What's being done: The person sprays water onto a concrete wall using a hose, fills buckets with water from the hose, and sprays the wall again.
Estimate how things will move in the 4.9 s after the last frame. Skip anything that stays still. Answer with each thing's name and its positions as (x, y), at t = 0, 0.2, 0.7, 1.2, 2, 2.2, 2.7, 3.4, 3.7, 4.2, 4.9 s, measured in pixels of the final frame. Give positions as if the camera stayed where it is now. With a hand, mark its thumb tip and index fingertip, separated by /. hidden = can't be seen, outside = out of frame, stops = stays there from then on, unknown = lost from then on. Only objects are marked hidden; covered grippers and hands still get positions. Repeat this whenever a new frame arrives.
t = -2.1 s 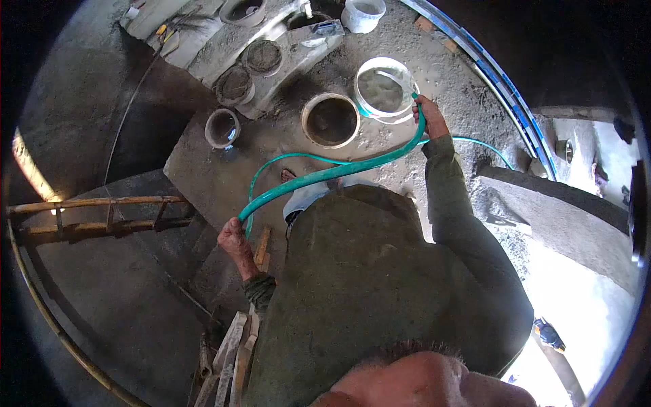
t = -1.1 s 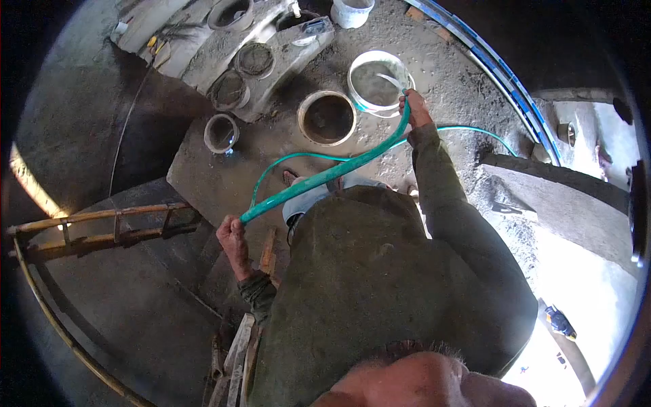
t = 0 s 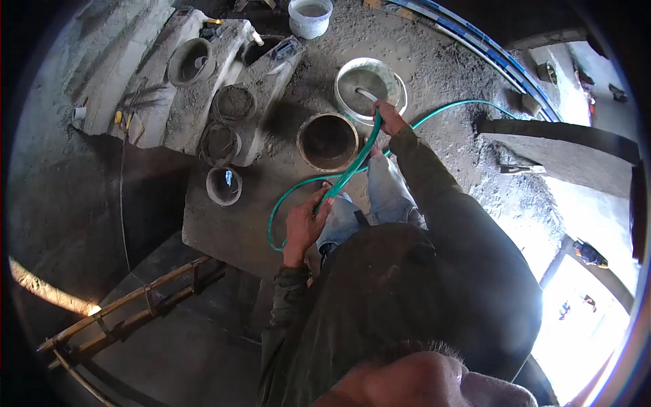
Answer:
green garden hose: (353, 168) (355, 138) (348, 94) (349, 83) (370, 70) (377, 59) (384, 49) (396, 82) (396, 108) (391, 120) (397, 107)
white and teal bucket with handle: (368, 91) (368, 91) (368, 93) (368, 103) (374, 67) (382, 58) (388, 49) stops
brown-stained cream bucket: (328, 142) (328, 142) (328, 142) (328, 142) (328, 142) (328, 142) (328, 142) (328, 142) (328, 142) (327, 142) (333, 91)
left hand: (330, 201)/(325, 189) (337, 166)/(330, 160) (340, 110)/(332, 117) (342, 94)/(335, 101) (363, 88)/(361, 94) (373, 73)/(370, 79) (381, 55)/(379, 61) (392, 76)/(389, 76) (337, 124)/(329, 125) (314, 154)/(309, 162) (331, 115)/(324, 118)
right hand: (376, 101)/(373, 104) (368, 92)/(366, 94) (387, 95)/(395, 96) (391, 109)/(392, 117) (387, 43)/(391, 51) (390, 34)/(392, 43) (398, 23)/(400, 32) (392, 56)/(396, 53) (409, 56)/(413, 52) stops

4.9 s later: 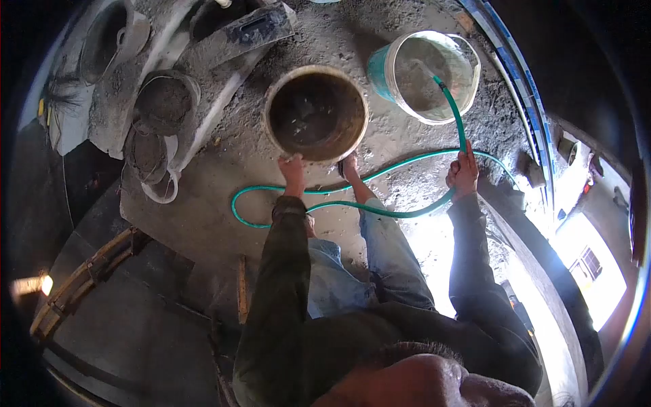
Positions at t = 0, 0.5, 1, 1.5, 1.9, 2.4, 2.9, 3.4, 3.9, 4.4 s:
green garden hose: (397, 214) (400, 215) (399, 226) (408, 242) (389, 252) (399, 256) (394, 264) (371, 292) (361, 316) (357, 330)
brown-stained cream bucket: (315, 114) (336, 82) stops
left hand: (300, 154)/(289, 152) (335, 120)/(332, 120) (325, 119)/(326, 123) (379, 224)/(381, 234) (335, 245)/(333, 259) (344, 258)/(343, 258) (341, 272)/(338, 262) (329, 315)/(315, 303) (311, 336)/(300, 323) (308, 349)/(297, 335)
right hand: (462, 153)/(466, 141) (464, 157)/(466, 146) (465, 169)/(468, 157) (470, 192)/(476, 176) (466, 200)/(472, 184) (466, 208)/(475, 191) (467, 217)/(475, 198) (458, 237)/(470, 219) (459, 267)/(474, 247) (464, 283)/(478, 263)

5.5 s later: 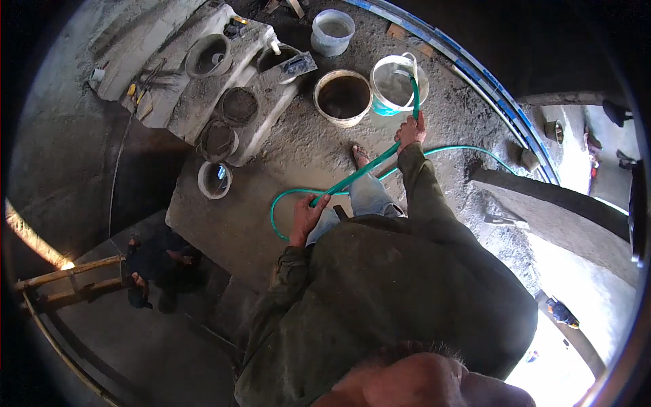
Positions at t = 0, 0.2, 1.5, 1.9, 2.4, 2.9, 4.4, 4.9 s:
right hand: (408, 117)/(417, 110) (407, 117)/(416, 110) (415, 120)/(411, 116) (412, 108)/(409, 106) (413, 108)/(405, 106) (412, 107)/(406, 104) (419, 117)/(406, 125) (414, 115)/(403, 119)

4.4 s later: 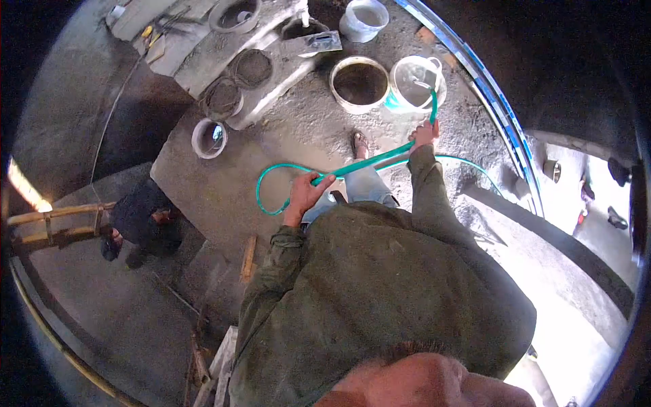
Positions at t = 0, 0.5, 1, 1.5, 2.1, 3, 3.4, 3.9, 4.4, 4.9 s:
green garden hose: (368, 162) (367, 160) (365, 161) (359, 166) (361, 166) (363, 165) (364, 166) (353, 170) (337, 175) (337, 174)
left hand: (332, 179)/(320, 182) (329, 179)/(318, 182) (326, 180)/(314, 184) (322, 184)/(310, 188) (323, 185)/(312, 188) (323, 185)/(312, 188) (322, 186)/(310, 190) (313, 191)/(301, 194) (303, 200)/(290, 204) (304, 204)/(295, 204)
right hand: (439, 120)/(425, 125) (436, 117)/(425, 118) (426, 118)/(427, 114) (421, 120)/(421, 115) (425, 121)/(416, 123) (424, 122)/(419, 120) (420, 122)/(422, 117) (401, 122)/(409, 116) (377, 121)/(381, 116) (371, 121)/(373, 119)

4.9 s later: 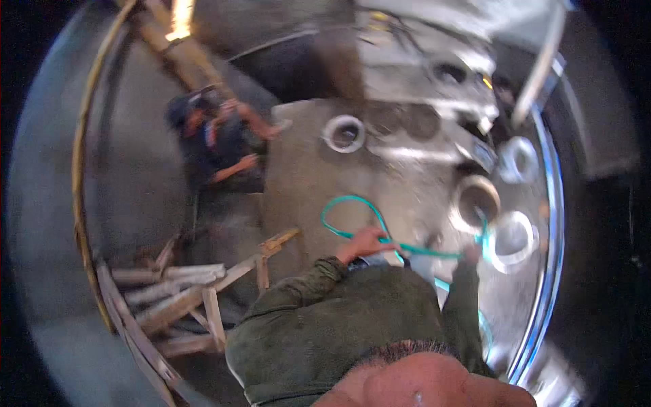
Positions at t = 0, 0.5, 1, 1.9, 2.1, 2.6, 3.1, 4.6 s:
green garden hose: (422, 251) (437, 238) (445, 241) (451, 234) (448, 235) (448, 236) (453, 250) (443, 256)
left hand: (395, 249)/(385, 243) (412, 255)/(391, 253) (434, 266)/(412, 263) (442, 261)/(419, 258) (442, 260)/(418, 262) (435, 258)/(418, 253) (438, 265)/(419, 268) (419, 280)/(401, 285)
right hand: (469, 239)/(471, 238) (462, 229)/(468, 227) (471, 220)/(474, 221) (476, 217)/(478, 219) (475, 215)/(478, 216) (475, 214)/(477, 213) (486, 221)/(484, 222) (480, 225)/(482, 224)

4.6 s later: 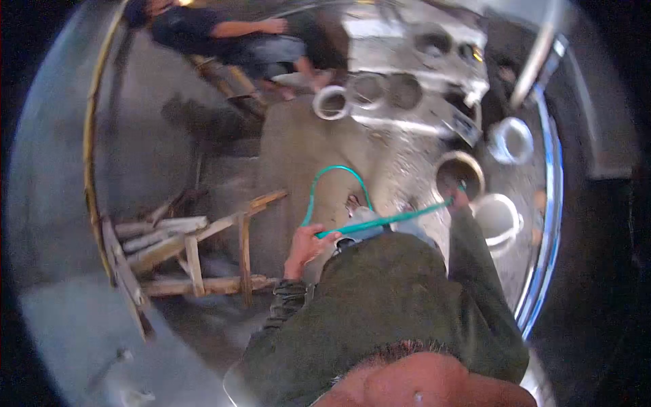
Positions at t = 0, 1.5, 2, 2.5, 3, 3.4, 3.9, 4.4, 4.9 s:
green garden hose: (387, 220) (381, 219) (389, 226) (387, 222) (386, 217) (385, 214) (387, 211) (364, 207) (358, 208)
left hand: (336, 235)/(323, 238) (325, 236)/(314, 242) (321, 232)/(310, 237) (326, 229)/(314, 234) (328, 230)/(316, 234) (326, 230)/(313, 234) (324, 232)/(312, 236) stops
right hand: (446, 197)/(448, 196) (449, 192)/(448, 196) (453, 198)/(453, 198) (456, 196)/(456, 197) (461, 193)/(456, 194) (464, 189)/(457, 195) (462, 192)/(459, 196) (457, 191)/(454, 196) (454, 189)/(452, 195)

